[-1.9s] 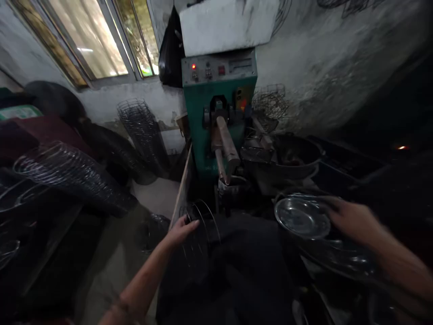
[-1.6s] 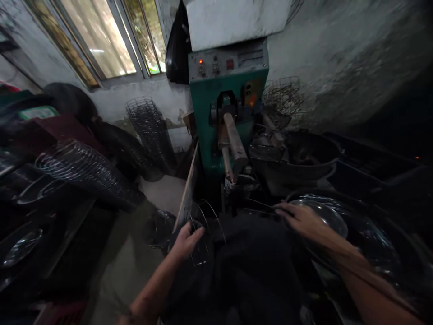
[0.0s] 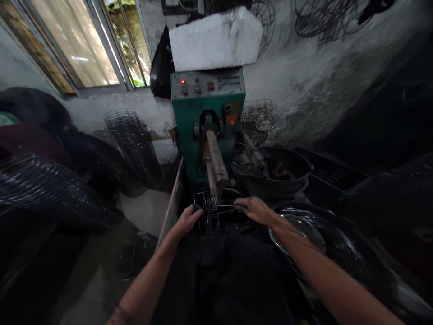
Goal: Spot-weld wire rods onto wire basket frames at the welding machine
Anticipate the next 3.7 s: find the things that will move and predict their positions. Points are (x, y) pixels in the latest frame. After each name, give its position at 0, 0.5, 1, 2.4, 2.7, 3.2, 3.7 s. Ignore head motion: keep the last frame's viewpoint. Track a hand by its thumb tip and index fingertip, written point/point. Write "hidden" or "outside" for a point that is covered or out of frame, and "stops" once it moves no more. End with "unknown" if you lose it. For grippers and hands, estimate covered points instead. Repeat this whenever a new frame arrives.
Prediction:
U-shaped wire rod: (227, 209) (228, 206) (229, 205) (230, 202) (229, 201) (228, 198) (228, 197)
left hand: (203, 210)/(201, 214) (206, 208)/(203, 212) (206, 208)/(204, 212) (214, 225)/(209, 226) (213, 222)/(208, 225) (212, 215)/(207, 218) (213, 212)/(208, 215)
right hand: (236, 207)/(233, 209) (237, 204)/(234, 206) (238, 203)/(235, 205) (238, 200)/(242, 205) (235, 201)/(240, 206) (232, 197)/(239, 201) (233, 196)/(240, 199)

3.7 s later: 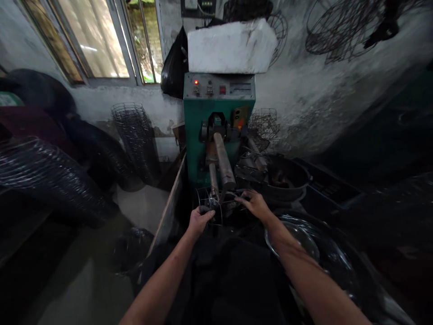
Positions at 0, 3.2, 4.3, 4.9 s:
curved wire basket frame: (209, 206) (178, 226) (192, 226) (205, 214)
U-shaped wire rod: (230, 198) (195, 217) (214, 228) (224, 214)
left hand: (215, 211)/(210, 214) (166, 244)/(157, 225) (187, 227)/(179, 228) (206, 214)/(196, 215)
right hand: (236, 197)/(241, 201) (203, 219)/(204, 220) (225, 227)/(223, 230) (241, 217)/(227, 214)

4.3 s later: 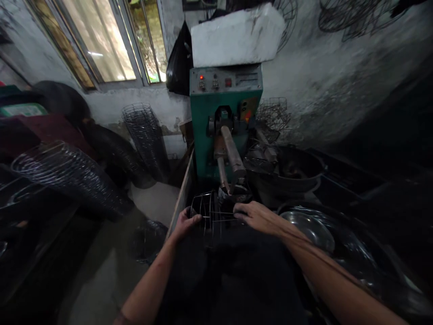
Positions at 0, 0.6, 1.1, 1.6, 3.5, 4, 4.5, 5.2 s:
curved wire basket frame: (205, 215) (216, 204) (220, 200) (221, 199) hidden (221, 200) (218, 203) (217, 205)
U-shaped wire rod: (225, 217) (235, 204) (239, 198) (238, 198) (238, 195) (247, 197) (243, 200) (240, 203)
left hand: (201, 216)/(193, 218) (217, 204)/(208, 206) (223, 198)/(215, 200) (223, 198)/(217, 198) unknown
right hand: (236, 215)/(234, 218) (251, 206)/(238, 204) (255, 200)/(241, 199) (254, 199)/(240, 200) (248, 198)/(241, 198) (262, 197)/(259, 196) (262, 206)/(256, 197) (249, 205)/(250, 203)

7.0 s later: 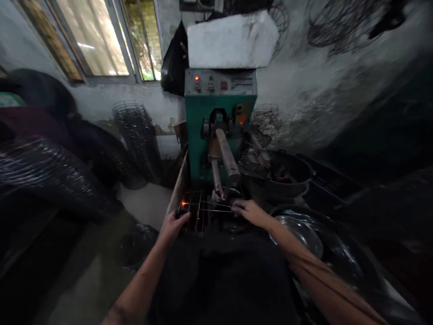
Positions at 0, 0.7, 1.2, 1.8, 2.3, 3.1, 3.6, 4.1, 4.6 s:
curved wire basket frame: (194, 212) (153, 242) (157, 239) (158, 237) (160, 240) (159, 241) (155, 241) (162, 241) hidden
U-shaped wire rod: (219, 207) (181, 258) (179, 263) (178, 258) (182, 266) (176, 261) (173, 267) (184, 260) (180, 267)
left hand: (191, 214)/(189, 214) (151, 264)/(130, 246) (149, 259)/(135, 243) (145, 255)/(133, 241) (147, 266)/(137, 243) (147, 267)/(133, 245) (142, 262)/(129, 245) (147, 274)/(134, 249) unknown
right hand: (232, 208)/(233, 213) (195, 251)/(196, 258) (196, 269)/(195, 277) (199, 272)/(190, 258) (201, 260)/(194, 259) (198, 263)/(187, 253) (174, 281)/(171, 277) (201, 255)/(198, 256) (194, 277)/(196, 281)

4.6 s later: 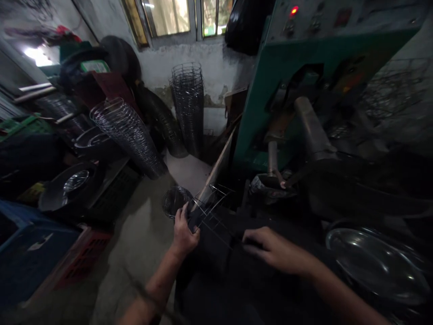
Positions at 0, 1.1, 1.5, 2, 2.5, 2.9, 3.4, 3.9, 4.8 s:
curved wire basket frame: hidden (208, 210) (206, 210) (197, 202) (210, 212) (212, 211) (233, 193) (250, 193) (262, 192)
U-shaped wire rod: (227, 236) (222, 246) (221, 249) (226, 241) (231, 225) (245, 216) (265, 201) (280, 201) (293, 197)
right hand: (241, 249)/(241, 253) (229, 266)/(230, 268) (242, 289)/(237, 284) (259, 251)/(250, 248) (247, 223)/(241, 224) (265, 213)/(260, 214) (280, 197)/(283, 203) (293, 196)/(294, 202) (303, 193)/(307, 198)

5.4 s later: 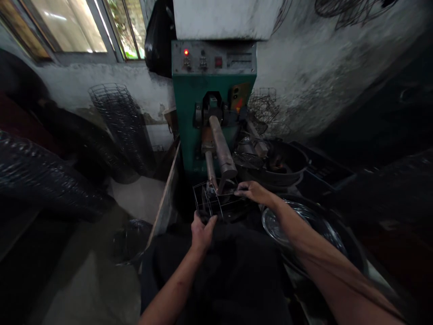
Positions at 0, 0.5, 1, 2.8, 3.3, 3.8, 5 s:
curved wire basket frame: (208, 202) (208, 200) (207, 199) hidden (300, 233) (262, 197) (245, 197)
U-shaped wire rod: (229, 198) (230, 196) (230, 196) hidden (244, 214) (237, 203) (225, 201)

